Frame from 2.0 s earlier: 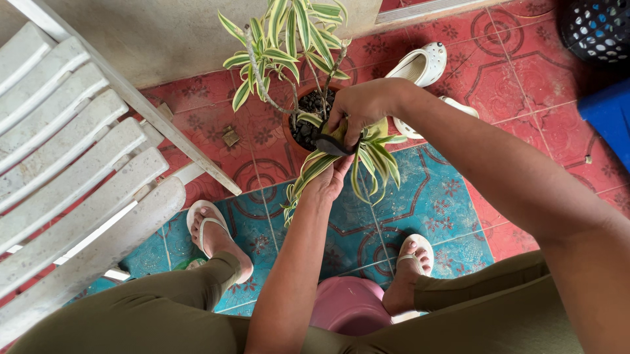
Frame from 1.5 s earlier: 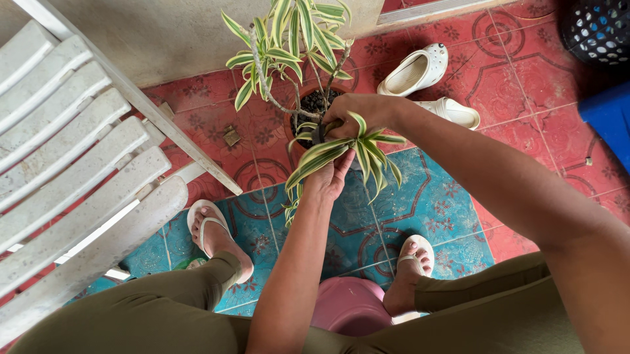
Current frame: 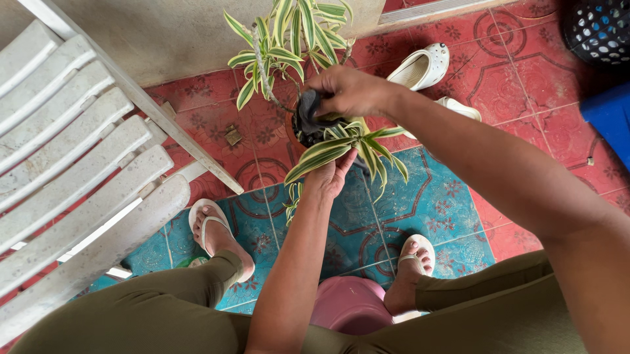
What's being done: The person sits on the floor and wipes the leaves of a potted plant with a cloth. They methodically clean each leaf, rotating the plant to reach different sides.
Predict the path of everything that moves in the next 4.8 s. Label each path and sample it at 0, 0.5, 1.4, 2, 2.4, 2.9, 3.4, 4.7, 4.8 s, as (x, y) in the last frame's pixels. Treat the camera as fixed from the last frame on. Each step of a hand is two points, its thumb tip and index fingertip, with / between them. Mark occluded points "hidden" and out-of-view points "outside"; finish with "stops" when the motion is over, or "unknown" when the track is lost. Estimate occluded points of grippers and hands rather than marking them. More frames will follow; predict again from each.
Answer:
yellow and grey cloth: (321, 114) (324, 106) (392, 134) (391, 139) (382, 138) (384, 146) (382, 144) (383, 162) (395, 165)
left hand: (342, 140)/(342, 139) (339, 140)/(339, 138) (332, 134)/(334, 135) (323, 131)/(328, 132) (325, 128)/(329, 128) (315, 124)/(321, 124) (311, 121)/(313, 122) (330, 118)/(324, 110) (328, 118)/(323, 109)
right hand: (316, 116)/(309, 113) (312, 96)/(311, 106) (375, 122)/(376, 121) (377, 123)/(370, 124) (358, 131)/(347, 120) (353, 121)/(362, 125) (366, 132)/(368, 131) (384, 156)/(380, 150) (402, 155)/(396, 146)

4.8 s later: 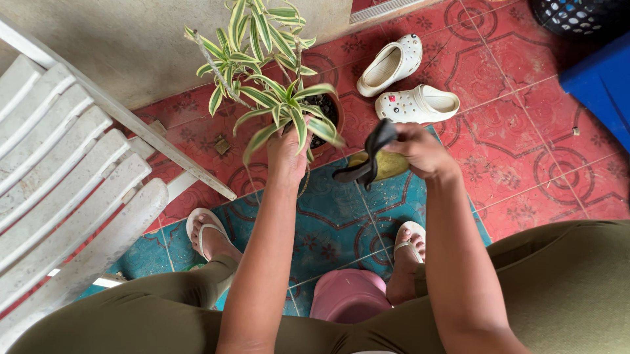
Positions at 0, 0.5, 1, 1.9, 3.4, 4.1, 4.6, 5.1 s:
yellow and grey cloth: (374, 159) (351, 130) (356, 148) (350, 149) (369, 158) (339, 156) (344, 174) (359, 176)
left hand: (306, 120)/(300, 113) (306, 126)/(302, 120) (316, 130)/(313, 123) (310, 126)/(309, 119) (298, 116)/(297, 120) (305, 122)/(301, 116) (300, 124)/(298, 119) (300, 125)/(297, 119)
right hand: (380, 148)/(373, 140) (355, 113)/(348, 110) (324, 126)/(317, 114) (330, 135)/(320, 124) (369, 135)/(368, 139) (320, 131)/(321, 133) (328, 157)/(329, 156) (354, 160)/(358, 167)

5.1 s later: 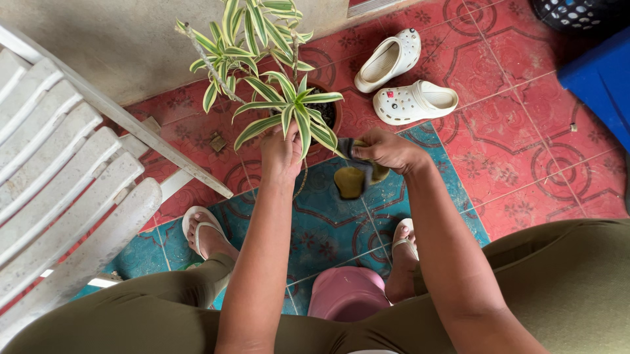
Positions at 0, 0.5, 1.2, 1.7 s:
yellow and grey cloth: (358, 171) (373, 171) (398, 79) (449, 37)
left hand: (298, 119)/(295, 114) (297, 115)/(294, 111) (309, 110)/(297, 98) (351, 156)/(357, 162)
right hand: (353, 155)/(357, 162) (367, 150)/(366, 154) (420, 34)/(405, 41) outside

